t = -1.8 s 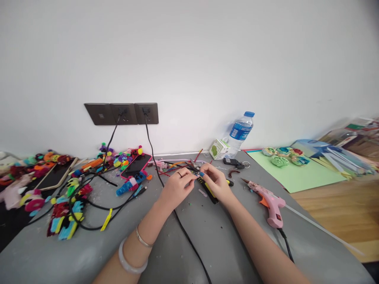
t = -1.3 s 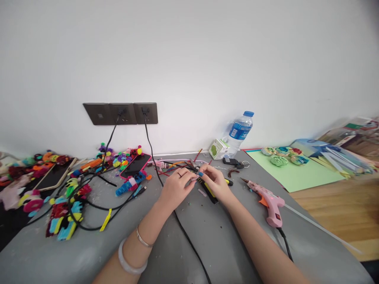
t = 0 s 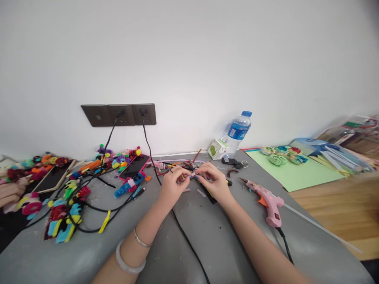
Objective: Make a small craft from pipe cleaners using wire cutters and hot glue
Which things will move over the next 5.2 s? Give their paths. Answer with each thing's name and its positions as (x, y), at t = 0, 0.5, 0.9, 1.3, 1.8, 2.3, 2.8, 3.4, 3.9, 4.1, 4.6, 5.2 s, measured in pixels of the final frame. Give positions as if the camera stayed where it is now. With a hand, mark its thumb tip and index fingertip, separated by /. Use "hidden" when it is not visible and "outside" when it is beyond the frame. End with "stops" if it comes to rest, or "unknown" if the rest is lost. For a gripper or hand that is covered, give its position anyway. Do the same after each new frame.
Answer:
right hand: (196, 175)/(195, 173) (196, 175)/(194, 173) (195, 175)/(193, 175) (195, 175)/(193, 176) (195, 175)/(195, 173) (197, 175)/(196, 177) (197, 175)/(195, 179) (197, 176)/(196, 179) (196, 175)/(196, 177) (197, 174)/(197, 176) (199, 174)/(198, 176) (206, 169)/(206, 163)

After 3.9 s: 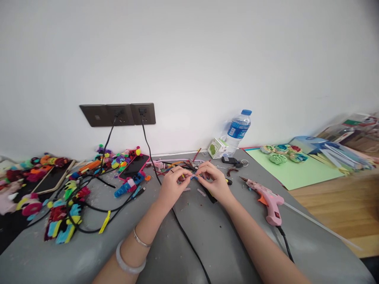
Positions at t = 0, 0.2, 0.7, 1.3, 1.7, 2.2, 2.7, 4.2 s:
short pink pipe cleaner piece: (194, 175) (193, 175) (194, 174) (193, 178) (196, 192) stops
short pink pipe cleaner piece: hidden hidden hidden hidden hidden (170, 196) hidden (193, 176)
left hand: (189, 176)/(192, 177) (188, 175)/(191, 173) (188, 175)/(190, 174) (188, 179)/(191, 179) (192, 189)/(196, 190) (172, 185)/(168, 191) (171, 189)/(170, 192) (179, 190)/(180, 189)
right hand: (196, 174)/(196, 176) (197, 174)/(197, 175) (199, 173)/(198, 175) (206, 168)/(206, 162) (208, 166)/(206, 162) (210, 164)/(208, 161) (207, 167)/(205, 164) (199, 170)/(197, 170)

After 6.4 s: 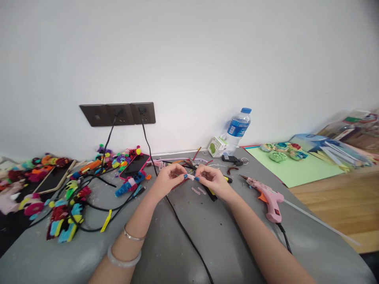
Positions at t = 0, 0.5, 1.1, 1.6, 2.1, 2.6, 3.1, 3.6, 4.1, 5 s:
short pink pipe cleaner piece: (189, 177) (190, 181) (192, 188) (190, 191) (194, 194) stops
short pink pipe cleaner piece: (192, 177) (193, 183) (194, 189) (190, 174) (189, 174) (192, 175) (193, 178) (194, 179) (194, 174) (193, 175)
left hand: (188, 176)/(186, 175) (190, 180)/(186, 177) (193, 185)/(190, 182) (190, 188)/(189, 186) (194, 176)/(190, 179) (191, 174)/(188, 177) (197, 182)/(193, 185) (197, 185)/(194, 188) (191, 180)/(192, 182) (189, 178)/(195, 177)
right hand: (195, 177)/(196, 179) (196, 182)/(198, 185) (197, 189)/(198, 192) (195, 177)/(197, 179) (192, 178)/(194, 180) (196, 175)/(196, 175) stops

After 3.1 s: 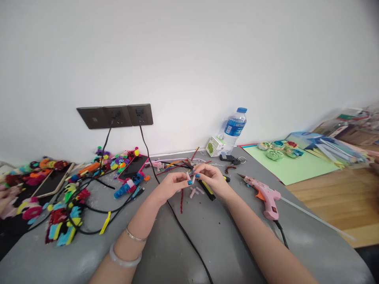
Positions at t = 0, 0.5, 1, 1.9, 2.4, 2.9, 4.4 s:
left hand: (195, 182)/(191, 185) (195, 185)/(193, 188) (189, 180)/(191, 182) (187, 179)/(193, 177) (190, 178)/(195, 181) (189, 179)/(191, 178) (185, 176)/(186, 177)
right hand: (196, 175)/(195, 175) (195, 176)/(196, 177) (194, 174)/(196, 175) (193, 174)/(196, 175) (194, 173)/(198, 174) (193, 175)/(194, 172) (252, 178)/(252, 184)

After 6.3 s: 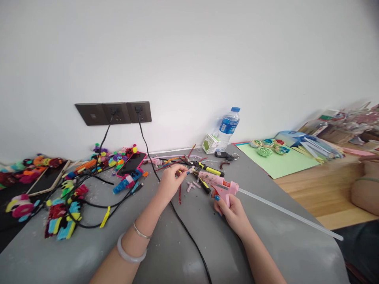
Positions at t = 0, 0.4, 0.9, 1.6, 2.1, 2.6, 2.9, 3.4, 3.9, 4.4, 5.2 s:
pink hot glue gun: (220, 185) (220, 185) (221, 185) (230, 183) (253, 178) stops
right hand: (213, 196)/(214, 206) (213, 196)/(215, 207) (215, 194)/(221, 211) (222, 190)/(215, 190) (246, 182)/(243, 195) unknown

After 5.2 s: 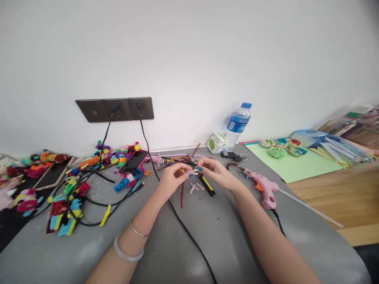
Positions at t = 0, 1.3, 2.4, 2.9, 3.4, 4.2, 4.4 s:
right hand: (198, 167)/(199, 170) (197, 168)/(199, 173) (197, 168)/(199, 172) (197, 169)/(196, 168) (202, 163)/(201, 162) (198, 167)/(196, 165) (197, 169)/(195, 166)

